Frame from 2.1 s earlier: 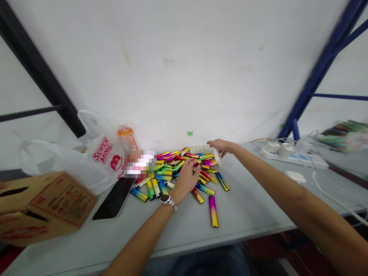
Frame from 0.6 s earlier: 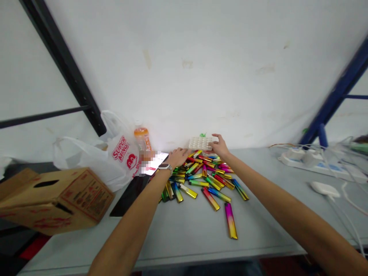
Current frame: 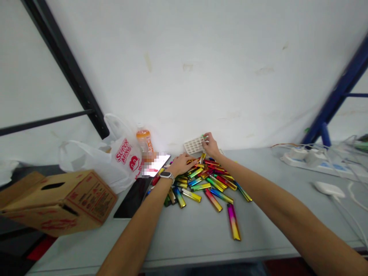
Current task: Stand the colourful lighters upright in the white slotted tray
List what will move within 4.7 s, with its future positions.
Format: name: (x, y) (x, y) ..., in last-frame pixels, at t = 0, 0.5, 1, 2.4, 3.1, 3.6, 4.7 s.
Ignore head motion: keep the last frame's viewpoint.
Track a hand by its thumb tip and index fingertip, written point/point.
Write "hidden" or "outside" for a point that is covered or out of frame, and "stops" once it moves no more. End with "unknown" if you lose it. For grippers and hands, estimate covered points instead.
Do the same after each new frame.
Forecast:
white slotted tray: (194, 146) (192, 150) (194, 151) (201, 153) (208, 153) stops
dark-topped gold lighter: hidden hidden hidden hidden (202, 151) (214, 162) (205, 164)
left hand: (197, 162)/(197, 159) (194, 161)/(192, 162) (194, 160)/(192, 159) (197, 155)/(197, 157) (186, 156)/(190, 159) (199, 162)/(203, 168) (205, 166)/(206, 172)
right hand: (203, 142)/(202, 136) (202, 148)/(200, 144) (205, 149)/(201, 146) (211, 156)/(209, 152) (202, 149)/(201, 149) (212, 151)/(209, 159) (205, 160)/(209, 171)

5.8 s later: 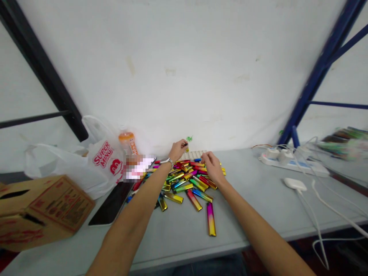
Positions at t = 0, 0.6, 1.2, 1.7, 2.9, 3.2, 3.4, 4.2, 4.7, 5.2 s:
red and gold lighter: hidden hidden hidden (200, 171) (199, 166) (199, 165) (197, 167) (185, 160) (183, 147) (184, 147)
left hand: (188, 147)/(189, 145) (185, 148)/(189, 143) (185, 151)/(187, 145) (186, 165)/(189, 166) (189, 165)/(194, 165) (194, 166)/(196, 163) (196, 166)/(195, 161) (188, 158)/(187, 156) (184, 145)/(184, 144) (180, 150)/(186, 143)
right hand: (204, 154)/(202, 160) (205, 174)/(204, 173) (197, 169)/(200, 170) (197, 177)/(200, 175) unknown

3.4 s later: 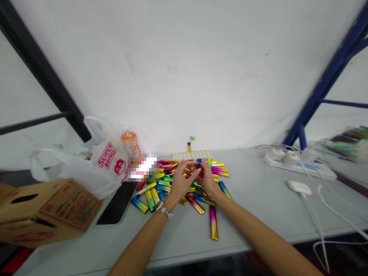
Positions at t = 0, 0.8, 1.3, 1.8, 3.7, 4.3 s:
red and gold lighter: (200, 170) (188, 163) (185, 147) stops
red and gold lighter: hidden hidden hidden hidden (199, 173) (190, 165)
left hand: (199, 170)/(198, 164) (191, 161)/(190, 158) (186, 146)/(187, 144) (182, 151)/(188, 143) (191, 167)/(194, 167) (189, 164)/(189, 162)
right hand: (201, 159)/(195, 168) (199, 162)/(190, 167) (207, 156)/(196, 162) (200, 162)/(198, 164) (201, 161)/(198, 178) (191, 169)/(190, 167)

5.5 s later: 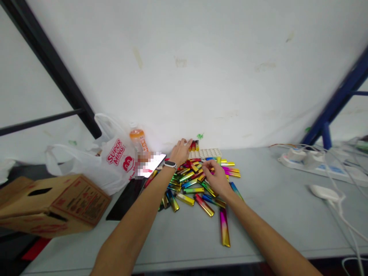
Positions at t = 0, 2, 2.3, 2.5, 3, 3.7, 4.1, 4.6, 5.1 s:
red and gold lighter: hidden (210, 169) (207, 169) (196, 167) (184, 147) stops
left hand: (187, 150)/(192, 140) (192, 167)/(195, 167) (196, 166)/(198, 166) (201, 167)/(200, 164) (184, 148)/(187, 145) (186, 144)/(189, 143) (183, 150)/(188, 141) stops
right hand: (204, 167)/(203, 168) (212, 157)/(207, 173) (211, 157)/(205, 172) (199, 165)/(195, 170) (200, 164)/(201, 161) (202, 161)/(201, 163) (204, 167)/(199, 165) (191, 180)/(188, 176) (203, 174)/(198, 174)

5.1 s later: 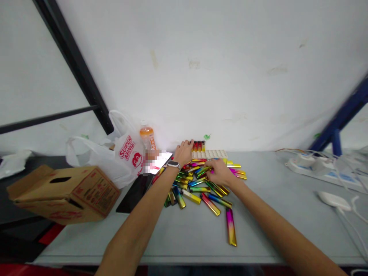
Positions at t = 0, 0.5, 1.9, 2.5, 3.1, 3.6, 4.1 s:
green and gold lighter: (206, 169) (206, 165) (205, 165) (185, 145) stops
left hand: (189, 151)/(194, 140) (209, 161)/(208, 163) (211, 165)/(210, 165) (185, 145)/(187, 142) (187, 144)/(189, 143) (188, 146)/(190, 144) (187, 145)/(187, 145)

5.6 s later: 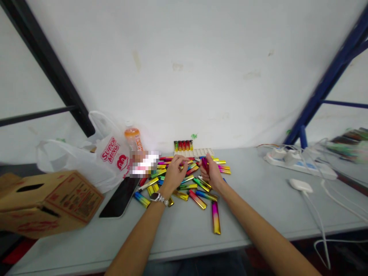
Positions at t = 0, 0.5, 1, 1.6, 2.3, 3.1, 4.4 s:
magenta and gold lighter: (205, 163) (196, 162) (182, 163) (187, 166) (196, 164) (194, 144) (194, 145)
left hand: (187, 163)/(190, 163) (196, 161)/(196, 161) (189, 158)/(189, 169) (191, 161)/(189, 174) (193, 163)/(198, 169) (192, 171)/(189, 171) (192, 164)/(192, 162)
right hand: (205, 154)/(201, 164) (199, 157)/(191, 162) (201, 157)/(193, 173) (198, 160)/(192, 177) (192, 164)/(197, 169) (195, 146)/(194, 145) (195, 143)/(193, 142)

